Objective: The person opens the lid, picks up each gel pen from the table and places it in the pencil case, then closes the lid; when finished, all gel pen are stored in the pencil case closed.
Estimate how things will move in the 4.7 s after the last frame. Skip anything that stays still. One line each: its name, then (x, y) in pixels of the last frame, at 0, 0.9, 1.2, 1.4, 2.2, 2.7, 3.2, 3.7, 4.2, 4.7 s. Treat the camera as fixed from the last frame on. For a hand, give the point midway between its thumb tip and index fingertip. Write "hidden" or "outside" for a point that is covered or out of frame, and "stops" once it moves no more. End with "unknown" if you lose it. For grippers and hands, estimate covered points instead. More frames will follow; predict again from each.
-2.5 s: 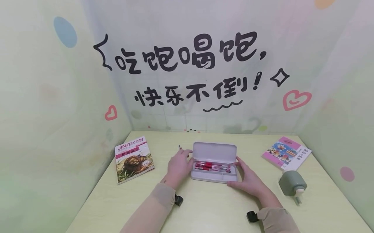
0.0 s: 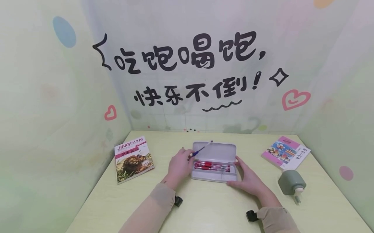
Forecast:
blue gel pen: (200, 150) (216, 168) stops
red gel pen: (184, 159) (184, 159) (184, 159) (184, 159) (184, 159) (185, 159) (184, 159) (184, 157) (186, 147) (205, 152)
left hand: (195, 156) (209, 166) (209, 166) (208, 165) (185, 157) (187, 161) (184, 165) (183, 163) (185, 155) (200, 157)

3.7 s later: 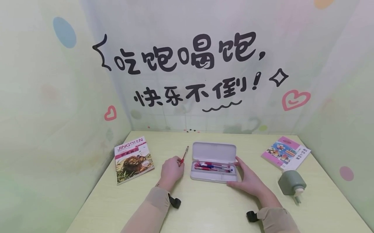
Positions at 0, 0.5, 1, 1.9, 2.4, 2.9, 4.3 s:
red gel pen: (183, 157) (186, 148) (204, 153) (216, 167) stops
left hand: (183, 164) (185, 155) (200, 158) (211, 169) (207, 156) (196, 141) (197, 145)

